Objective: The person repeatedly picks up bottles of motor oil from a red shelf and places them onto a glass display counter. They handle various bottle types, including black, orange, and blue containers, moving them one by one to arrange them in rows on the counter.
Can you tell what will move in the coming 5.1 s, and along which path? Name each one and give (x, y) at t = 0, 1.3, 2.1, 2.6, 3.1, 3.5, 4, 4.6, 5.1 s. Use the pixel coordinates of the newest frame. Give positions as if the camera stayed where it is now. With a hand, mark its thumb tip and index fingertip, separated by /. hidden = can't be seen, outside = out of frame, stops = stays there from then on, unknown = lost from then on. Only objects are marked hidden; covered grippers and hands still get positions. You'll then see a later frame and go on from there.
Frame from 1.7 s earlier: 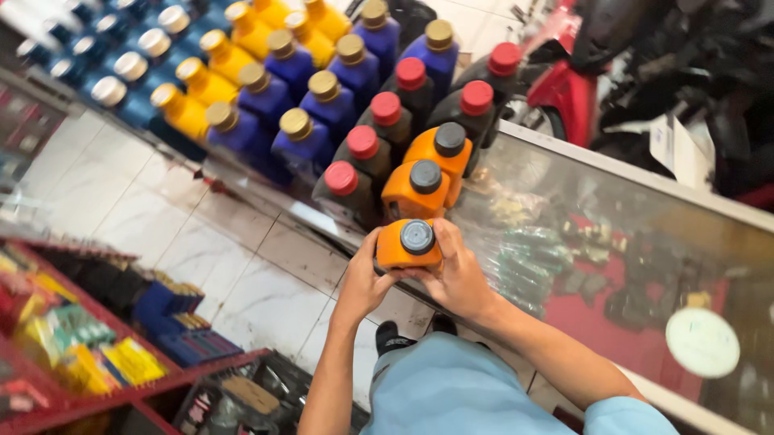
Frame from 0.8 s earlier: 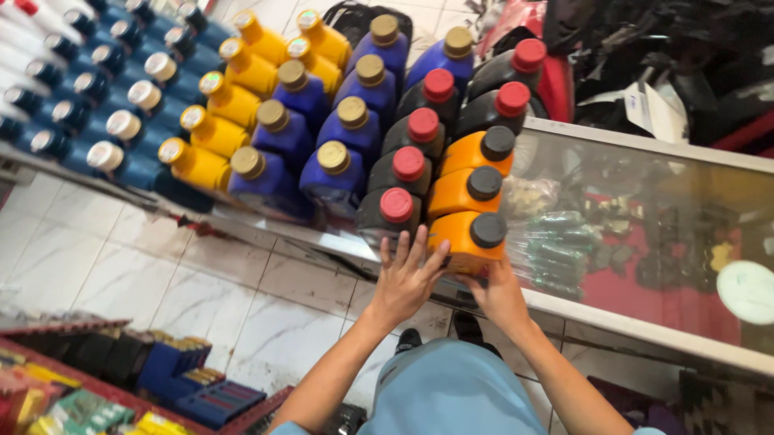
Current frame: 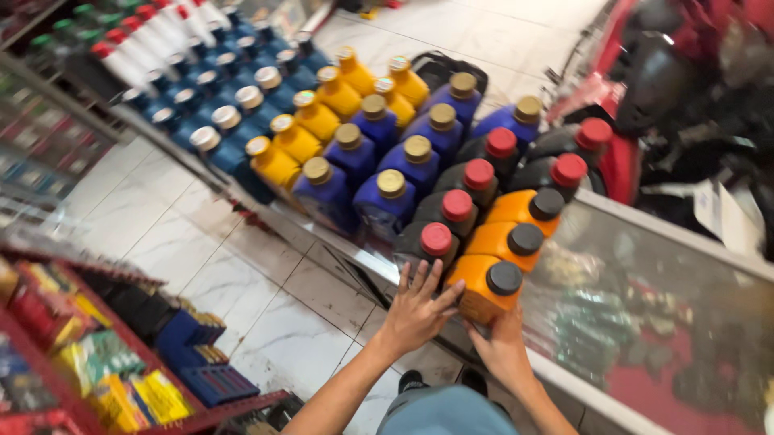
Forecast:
orange oil bottle with gray cap: (484, 288) hidden (458, 309) stops
black oil bottle with gold cap: hidden outside outside outside outside outside (482, 434) (563, 372) (567, 322)
left hand: (453, 310)/(462, 283) outside outside unknown
right hand: (466, 324)/(486, 290) outside/(358, 433) outside outside outside outside outside/(484, 382) (548, 399)/(590, 361) (547, 349)/(569, 330)

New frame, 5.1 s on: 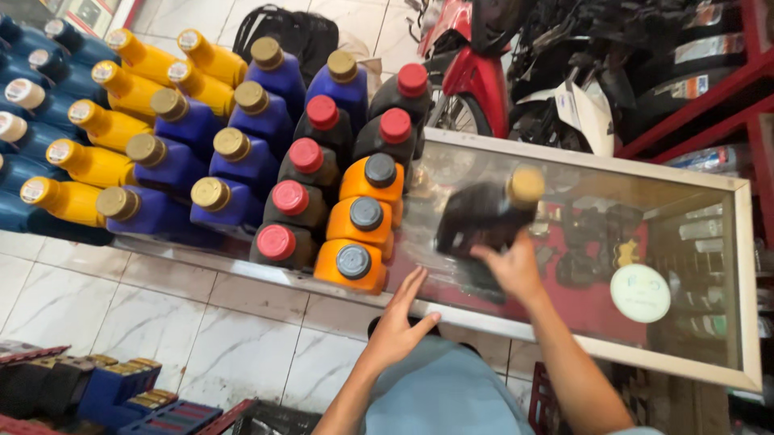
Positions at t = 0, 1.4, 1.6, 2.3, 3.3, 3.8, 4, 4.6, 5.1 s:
black oil bottle with gold cap: (484, 217) (445, 142) stops
black oil bottle with gold cap: outside outside outside outside outside outside outside (498, 265) (465, 211)
left hand: (438, 316)/(423, 270) (398, 352)/(383, 327) (381, 381)/(362, 362) outside outside outside outside (463, 382)/(447, 354) (406, 355)/(399, 336)
right hand: (475, 250)/(489, 226) (459, 208)/(478, 198) (408, 301)/(409, 290) outside outside outside outside (499, 286)/(516, 239) (457, 248)/(467, 219)

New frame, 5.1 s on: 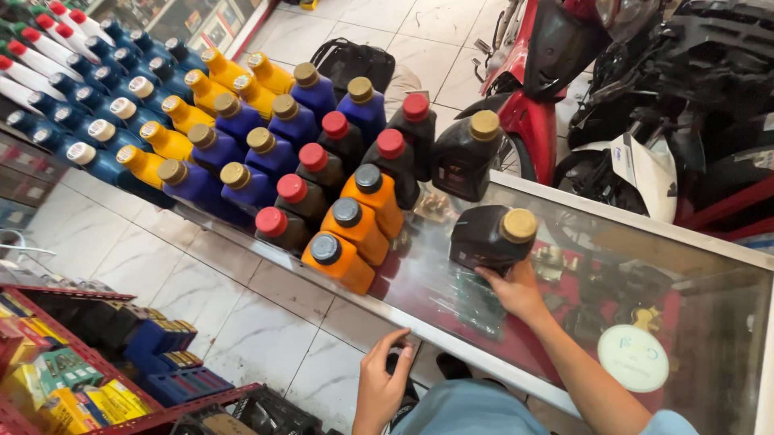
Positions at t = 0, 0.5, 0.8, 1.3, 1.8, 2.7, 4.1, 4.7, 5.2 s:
black oil bottle with gold cap: (490, 238) (454, 198) (457, 196) (390, 201) stops
black oil bottle with gold cap: outside outside outside outside outside outside outside (422, 323) (379, 281)
left hand: (408, 350)/(405, 333) (397, 343)/(399, 326) (388, 343)/(390, 327) (408, 348)/(407, 328) outside unknown
right hand: (477, 270)/(491, 245) (447, 234)/(495, 193) (450, 235)/(502, 191) (447, 239)/(487, 189) (366, 380)/(344, 366) outside outside/(306, 395) (427, 327)/(445, 286) (401, 321)/(426, 273)

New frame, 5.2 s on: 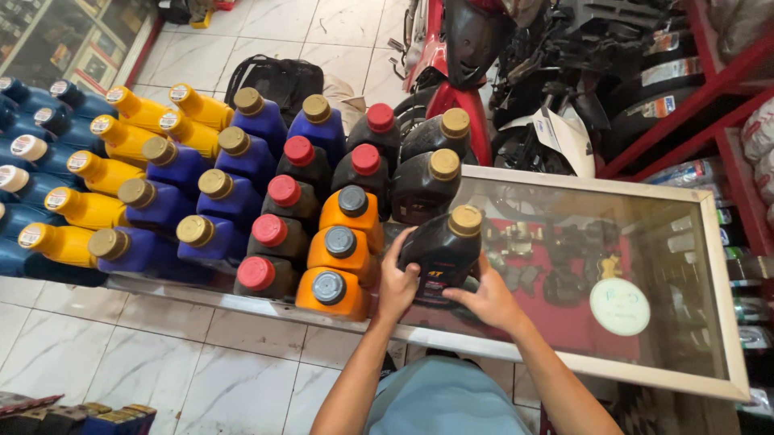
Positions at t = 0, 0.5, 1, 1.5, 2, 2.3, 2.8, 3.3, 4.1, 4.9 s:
black oil bottle with gold cap: (439, 256) (436, 228) (432, 219) (414, 218) stops
black oil bottle with gold cap: hidden hidden hidden hidden hidden hidden hidden hidden outside (446, 317)
left hand: (419, 266)/(416, 229) (422, 302)/(400, 261) (431, 291)/(403, 249) (431, 310)/(419, 280) (353, 417)/(347, 402) outside outside outside outside (419, 323)/(383, 300)
right hand: (446, 293)/(460, 244) (440, 260)/(465, 222) (441, 257)/(459, 231) (440, 276)/(463, 241) (365, 421)/(336, 405) outside outside outside outside (431, 337)/(423, 274)

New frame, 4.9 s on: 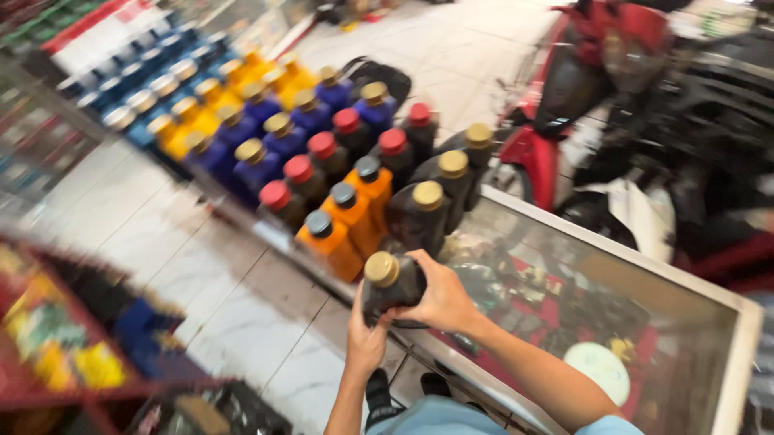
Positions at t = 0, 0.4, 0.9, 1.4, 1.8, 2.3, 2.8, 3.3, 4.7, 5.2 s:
black oil bottle with gold cap: (392, 288) (380, 266) (386, 273) (379, 247) (385, 245) (392, 246) stops
black oil bottle with gold cap: hidden hidden hidden hidden hidden hidden hidden hidden outside (312, 422)
left hand: (391, 311)/(368, 280) (375, 292)/(357, 255) (371, 308)/(357, 278) (390, 307)/(358, 262) (399, 298)/(363, 255) (399, 301)/(372, 266) (331, 417)/(326, 403) outside outside outside/(305, 406)
right hand: (388, 315)/(400, 259) (381, 295)/(404, 250) (398, 308)/(424, 274) (393, 289)/(416, 274) (402, 295)/(421, 280) (404, 293)/(420, 278) (345, 381)/(350, 370) outside outside (325, 413)/(307, 364)

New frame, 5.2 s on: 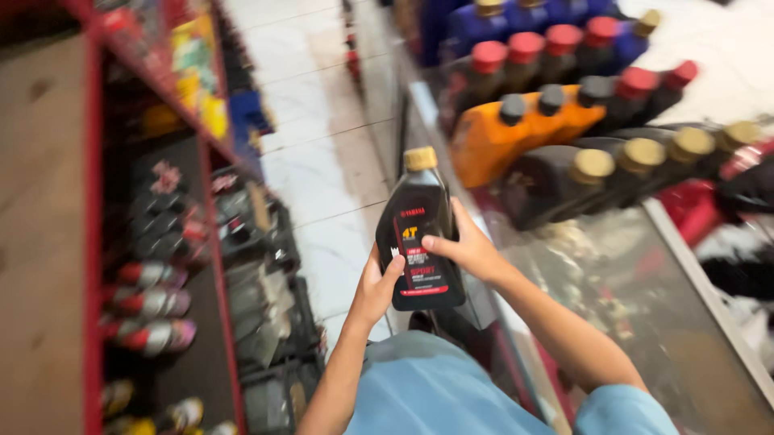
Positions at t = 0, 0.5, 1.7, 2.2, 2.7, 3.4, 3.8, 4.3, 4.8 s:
black oil bottle with gold cap: (418, 238) (529, 224) (535, 205) (525, 209) (517, 210) hidden hidden hidden hidden
left hand: (401, 256)/(399, 233) (502, 226)/(505, 200) (494, 202)/(494, 190) (470, 209)/(473, 199) (393, 235)/(392, 226) (303, 309)/(294, 303) outside outside outside
right hand: (424, 243)/(429, 204) (512, 250)/(555, 213) (502, 243)/(537, 237) (500, 247)/(537, 244) (430, 262)/(434, 254) (350, 299)/(341, 290) (266, 390)/(254, 384) outside outside

